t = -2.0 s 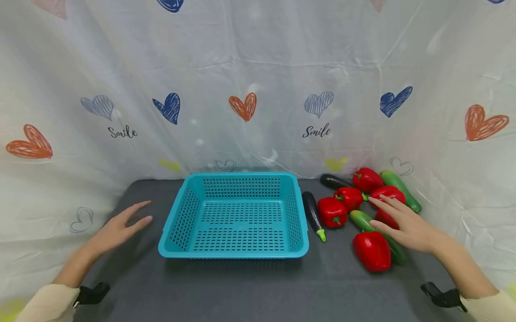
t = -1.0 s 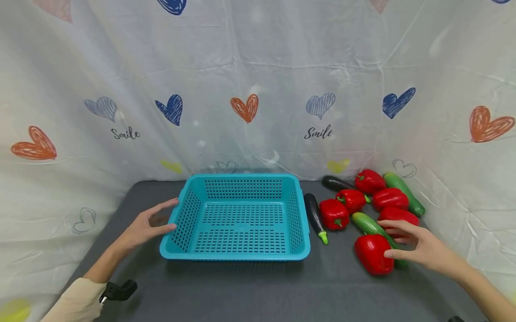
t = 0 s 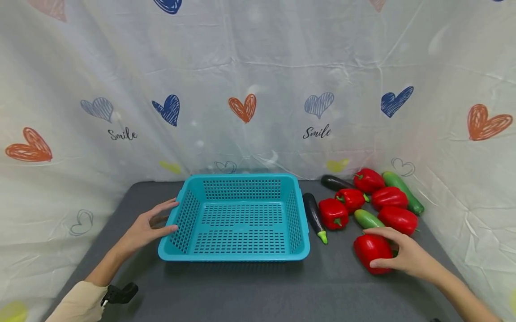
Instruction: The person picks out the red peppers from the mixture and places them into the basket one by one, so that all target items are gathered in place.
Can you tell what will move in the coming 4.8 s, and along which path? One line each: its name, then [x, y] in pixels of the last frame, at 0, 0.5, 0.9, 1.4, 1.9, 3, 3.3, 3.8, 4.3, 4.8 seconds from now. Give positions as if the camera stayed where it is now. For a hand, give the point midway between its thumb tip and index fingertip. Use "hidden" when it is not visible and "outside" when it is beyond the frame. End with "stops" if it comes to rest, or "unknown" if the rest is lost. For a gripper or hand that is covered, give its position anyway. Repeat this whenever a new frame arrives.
red bell pepper: [373, 254] [373, 253] [371, 250] [363, 232] [345, 217] [319, 197] [301, 190] [280, 187] [262, 187] [248, 189]
right hand: [366, 247] [365, 247] [365, 243] [361, 226] [345, 210] [322, 190] [304, 185] [282, 181] [263, 181] [248, 183]

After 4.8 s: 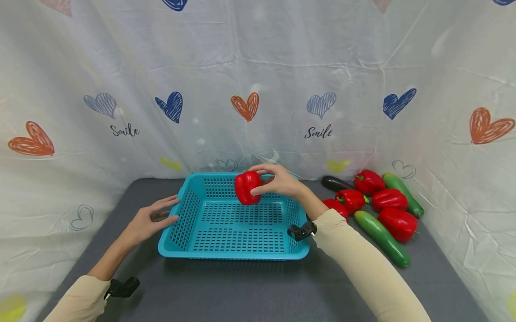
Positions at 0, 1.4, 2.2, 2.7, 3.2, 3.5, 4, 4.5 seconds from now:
red bell pepper: [248, 188] [221, 207] stops
right hand: [249, 182] [221, 202] [229, 194] [247, 186] [262, 183] [269, 185] [289, 184] [318, 186]

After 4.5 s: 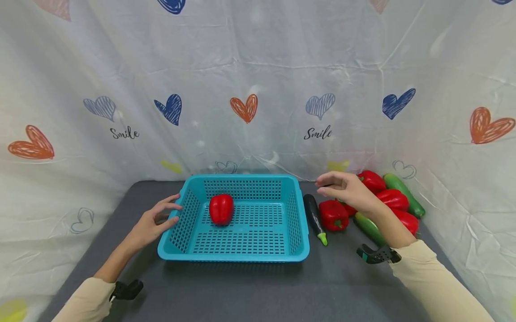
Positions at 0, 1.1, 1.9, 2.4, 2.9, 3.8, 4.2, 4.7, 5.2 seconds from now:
red bell pepper: [333, 216] [333, 216] [333, 216] [333, 213] [333, 213] [340, 212] [343, 205] [344, 199] [340, 199]
right hand: [318, 187] [340, 202] [332, 212] [328, 212] [328, 212] [341, 207] [346, 202] [346, 196] [343, 197]

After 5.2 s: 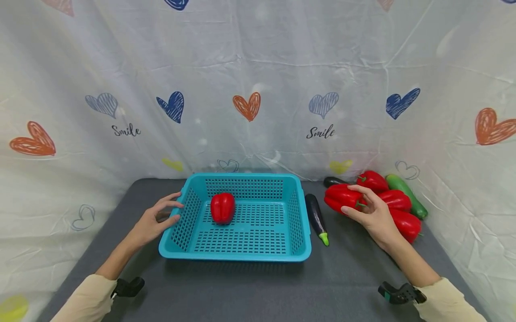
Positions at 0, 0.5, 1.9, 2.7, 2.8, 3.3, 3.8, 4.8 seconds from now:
red bell pepper: [344, 199] [343, 194] [314, 186] [298, 187] [295, 186] [286, 183] [275, 185] [256, 193]
right hand: [346, 197] [348, 188] [317, 181] [299, 178] [295, 178] [283, 177] [271, 178] [252, 184]

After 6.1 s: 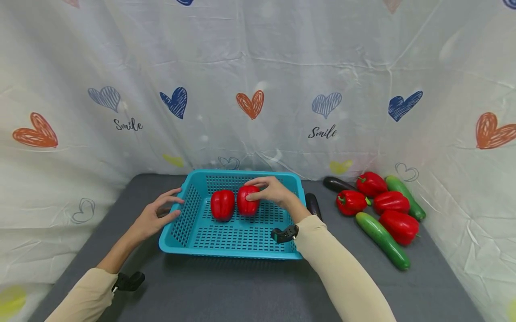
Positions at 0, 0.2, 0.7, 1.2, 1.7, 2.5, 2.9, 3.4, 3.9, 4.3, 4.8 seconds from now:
right hand: [244, 192] [244, 193] [243, 194] [242, 195] [242, 195] [254, 180] [271, 178] [298, 178] [327, 183] [355, 188] [387, 196]

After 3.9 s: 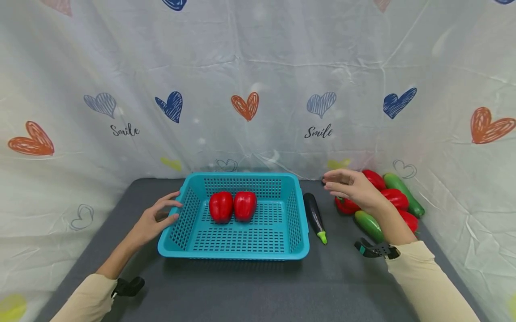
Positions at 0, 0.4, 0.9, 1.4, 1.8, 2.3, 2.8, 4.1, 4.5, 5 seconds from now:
red bell pepper: [406, 222] [406, 222] [406, 222] [406, 222] [406, 222] [406, 222] [398, 223] [403, 212] [393, 204] [381, 200]
right hand: [324, 182] [352, 186] [384, 194] [406, 201] [411, 208] [405, 217] [398, 218] [406, 207] [398, 198] [384, 194]

